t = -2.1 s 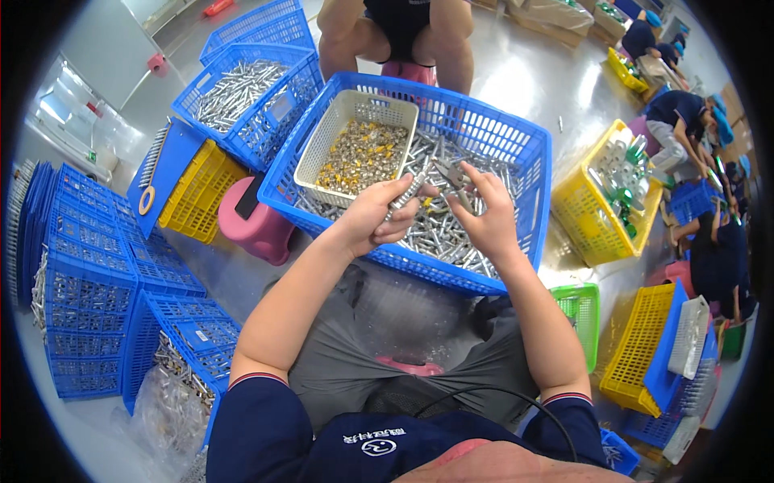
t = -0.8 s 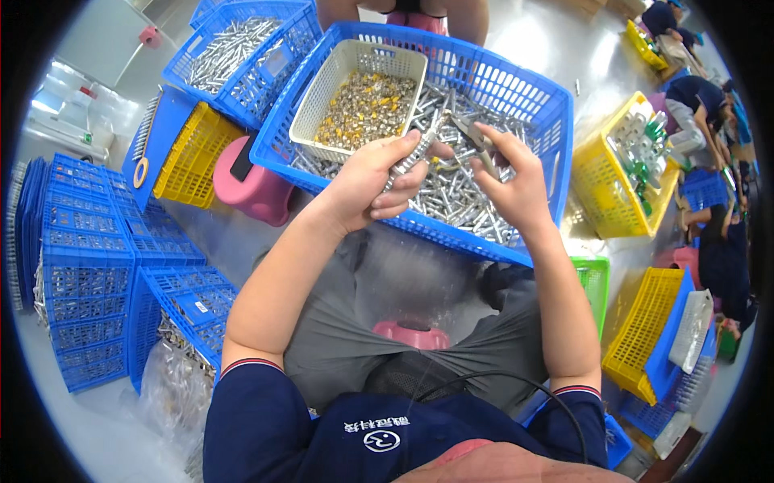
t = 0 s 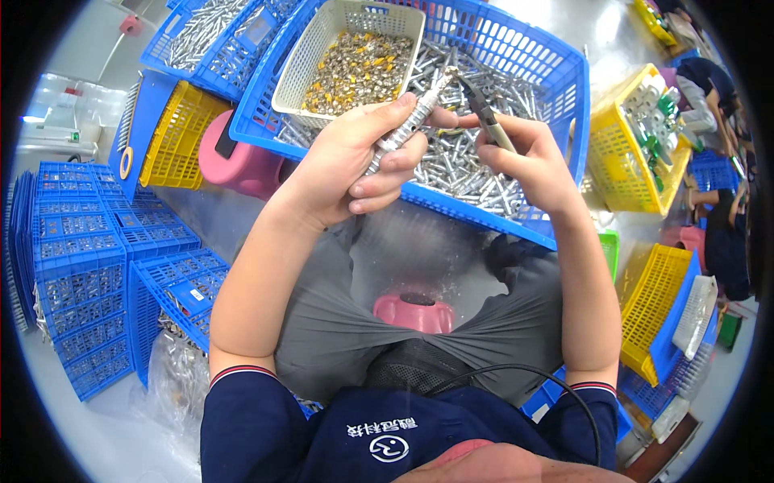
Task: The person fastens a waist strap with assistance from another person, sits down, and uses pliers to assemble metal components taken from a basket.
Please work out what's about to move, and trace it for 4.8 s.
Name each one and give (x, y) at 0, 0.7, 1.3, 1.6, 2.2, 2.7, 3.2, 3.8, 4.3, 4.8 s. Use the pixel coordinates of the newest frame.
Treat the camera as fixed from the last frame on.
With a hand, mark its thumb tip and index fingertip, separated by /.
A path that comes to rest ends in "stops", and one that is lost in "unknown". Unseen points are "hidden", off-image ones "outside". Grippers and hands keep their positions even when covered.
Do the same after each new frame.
grey-handled pliers: (486, 115) (466, 139) (460, 155) (455, 150) (586, 102) (522, 112) (526, 106) (531, 6) hidden hidden
silver metal tube component: (410, 123) (403, 105) (398, 113) (397, 104) (397, 125) (390, 119) (385, 121) (398, 118) (432, 132) (384, 139)
left hand: (402, 95)/(448, 124) (395, 102)/(414, 89) (419, 105)/(424, 106) (421, 100)/(417, 103) (402, 102)/(419, 129) (390, 92)/(411, 111) (385, 88)/(408, 110) (399, 95)/(414, 125) (433, 110)/(444, 143) (390, 101)/(398, 131)
right hand: (484, 151)/(463, 131) (476, 173)/(447, 164) (464, 183)/(440, 173) (464, 178)/(432, 174) (586, 104)/(557, 90) (523, 128)/(491, 120) (525, 121)/(493, 115) (513, 21)/(505, 10) unknown

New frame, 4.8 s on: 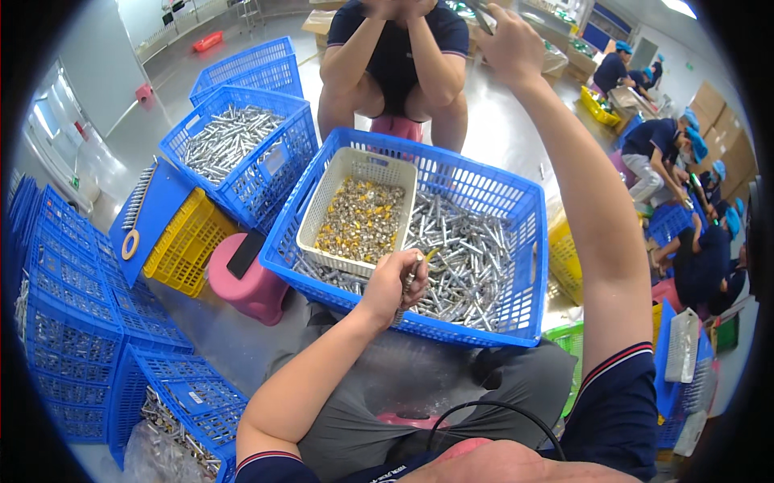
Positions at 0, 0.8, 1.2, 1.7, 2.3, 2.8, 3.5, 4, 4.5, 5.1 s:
grey-handled pliers: (481, 16) (465, 82) (416, 230) (484, 249) (469, 278) (466, 279) (465, 272) (467, 278) (462, 281) (486, 257)
silver metal tube component: (409, 281) (418, 277) (488, 332) (456, 300) (412, 263) (418, 260) (422, 274) (434, 280) (431, 269) (434, 275)
left hand: (413, 253)/(419, 276) (418, 244)/(420, 280) (493, 310)/(489, 343) (455, 284)/(471, 301) (433, 246)/(436, 259) (441, 251)/(438, 261) (423, 258)/(438, 253) (444, 272)/(455, 271) (441, 266)/(449, 257) (441, 265)/(450, 277)
right hand: (486, 24)/outside (462, 96)/(469, 76) (426, 245)/(430, 231) (478, 267)/(483, 240) (470, 291)/(470, 262) (469, 296)/(468, 265) (466, 289)/(472, 259) (471, 292)/(477, 257) (466, 296)/(466, 272) (485, 273)/(489, 248)

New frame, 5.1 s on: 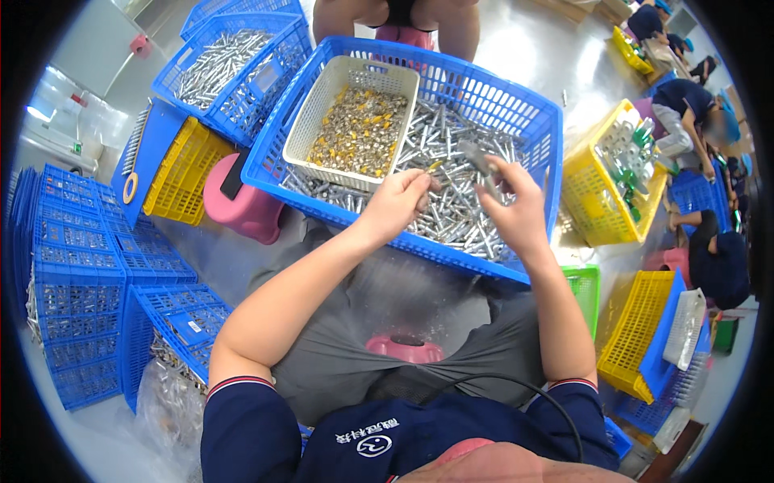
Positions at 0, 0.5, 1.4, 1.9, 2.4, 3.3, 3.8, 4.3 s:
grey-handled pliers: (486, 171) (465, 186) (456, 193) (454, 202) (457, 188) (486, 190) (454, 202) (452, 198)
silver metal tube component: (424, 187) (428, 175) (428, 176) (431, 173) (435, 173) (452, 167) (417, 158) (354, 116)
left hand: (432, 176)/(443, 192) (428, 160)/(448, 182) (424, 179)/(418, 192) (432, 171)/(428, 183) (436, 165)/(436, 171) (455, 166)/(449, 187) (440, 158)/(441, 157) (369, 121)/(366, 140)
right hand: (484, 190)/(489, 161) (471, 203)/(480, 169) (458, 210)/(466, 183) (447, 212)/(444, 220) (448, 192)/(454, 200) (487, 178)/(474, 212) (454, 205)/(422, 207) (442, 204)/(427, 197)

